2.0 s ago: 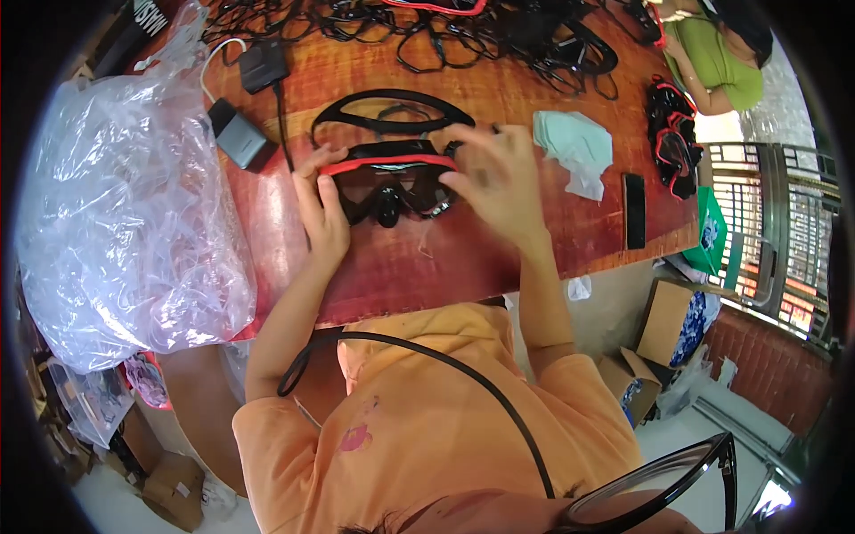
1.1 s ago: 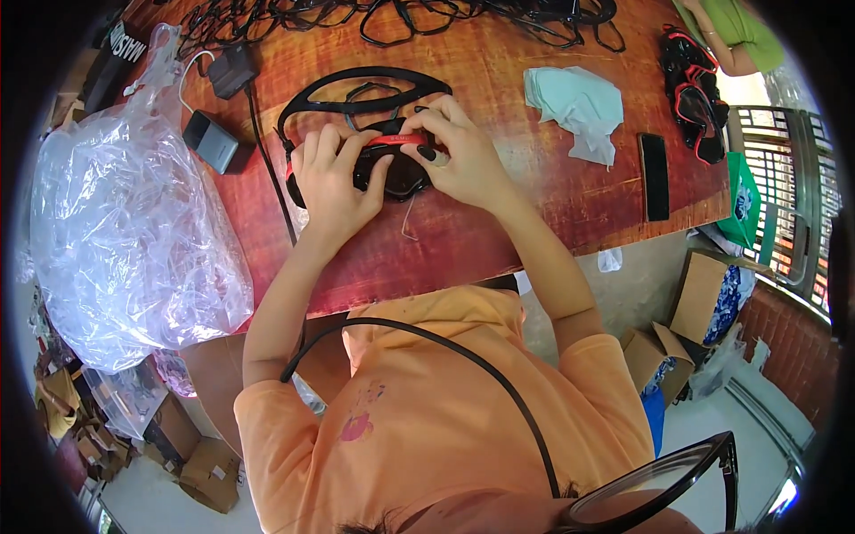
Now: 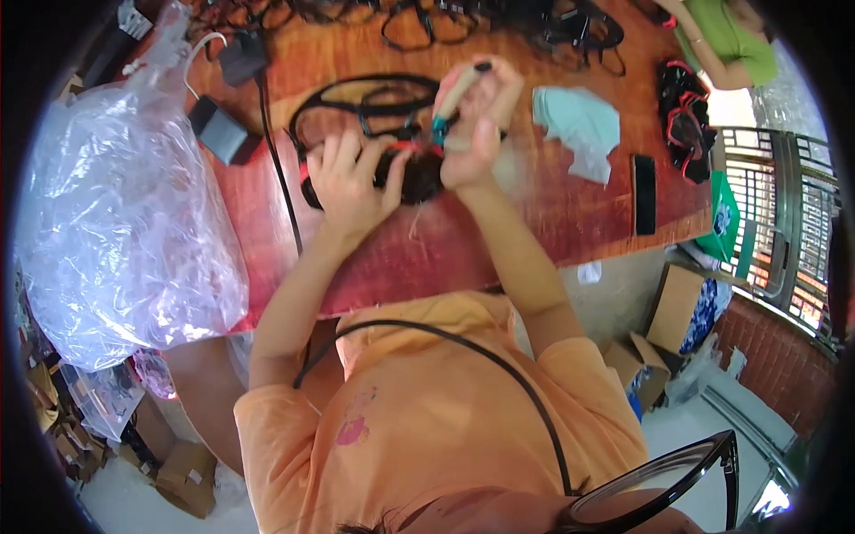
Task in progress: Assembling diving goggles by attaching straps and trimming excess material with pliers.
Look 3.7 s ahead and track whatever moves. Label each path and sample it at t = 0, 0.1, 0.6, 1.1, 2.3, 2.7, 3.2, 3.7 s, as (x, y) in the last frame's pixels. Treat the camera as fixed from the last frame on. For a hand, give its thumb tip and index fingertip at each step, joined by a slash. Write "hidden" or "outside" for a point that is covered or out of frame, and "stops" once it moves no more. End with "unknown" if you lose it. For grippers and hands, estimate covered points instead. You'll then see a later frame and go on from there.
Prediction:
red and black diving goggles: (377, 171) (379, 173) (389, 181) (360, 177) (358, 179) (336, 191) (350, 206) (343, 185)
pliers with taped teal handles: (450, 113) (450, 115) (508, 175) (523, 170) stops
left hand: (402, 153)/(389, 143) (402, 159)/(390, 147) (401, 200)/(375, 181) (330, 178)/(307, 167) (326, 166)/(317, 145) (277, 198)/(262, 167) (307, 220)/(290, 189) (349, 195)/(347, 182)
right hand: (484, 120)/(481, 55) (488, 121)/(483, 66) (490, 166)/(527, 125) (397, 198)/(406, 150) (410, 173)/(423, 136) (402, 192)/(410, 143) (435, 198)/(436, 168) (375, 213)/(367, 163)

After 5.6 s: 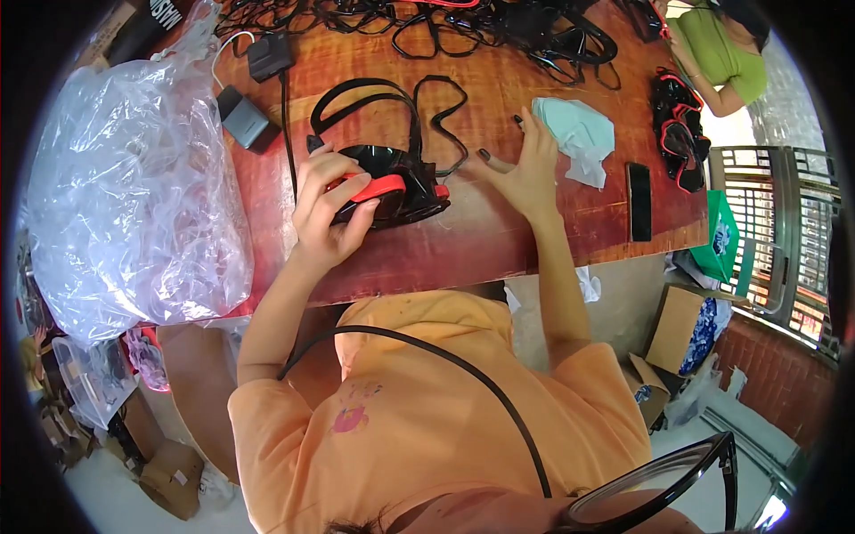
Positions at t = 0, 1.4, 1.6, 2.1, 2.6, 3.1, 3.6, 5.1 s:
red and black diving goggles: (387, 190) (380, 184) (382, 188) (386, 189) (370, 186) (384, 180) (395, 200) (392, 200)
pliers with taped teal handles: (508, 154) (425, 191) (428, 197) (458, 187) (382, 146) (509, 153) (538, 187) (525, 188)
left hand: (381, 198)/(367, 177) (391, 202)/(380, 177) (395, 209)/(384, 185) (368, 187)/(359, 171) (356, 176)/(348, 164) (325, 169)/(320, 153) (375, 216)/(373, 162) (393, 189)/(392, 175)
right hand: (485, 153)/(523, 116) (526, 306)/(472, 85) (543, 354)/(482, 98) (583, 287)/(579, 104) (475, 147)/(440, 34) (557, 176)/(572, 80) (431, 228)/(445, 188) (478, 188)/(523, 144)

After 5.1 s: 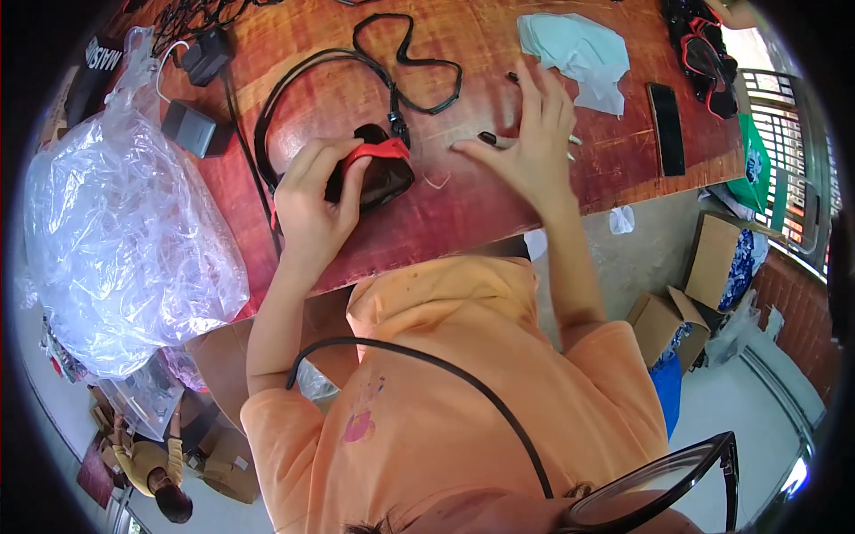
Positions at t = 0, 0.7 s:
pliers with taped teal handles: (524, 127) (421, 146)
right hand: (469, 133)/(513, 73) (505, 181)/(494, 40)

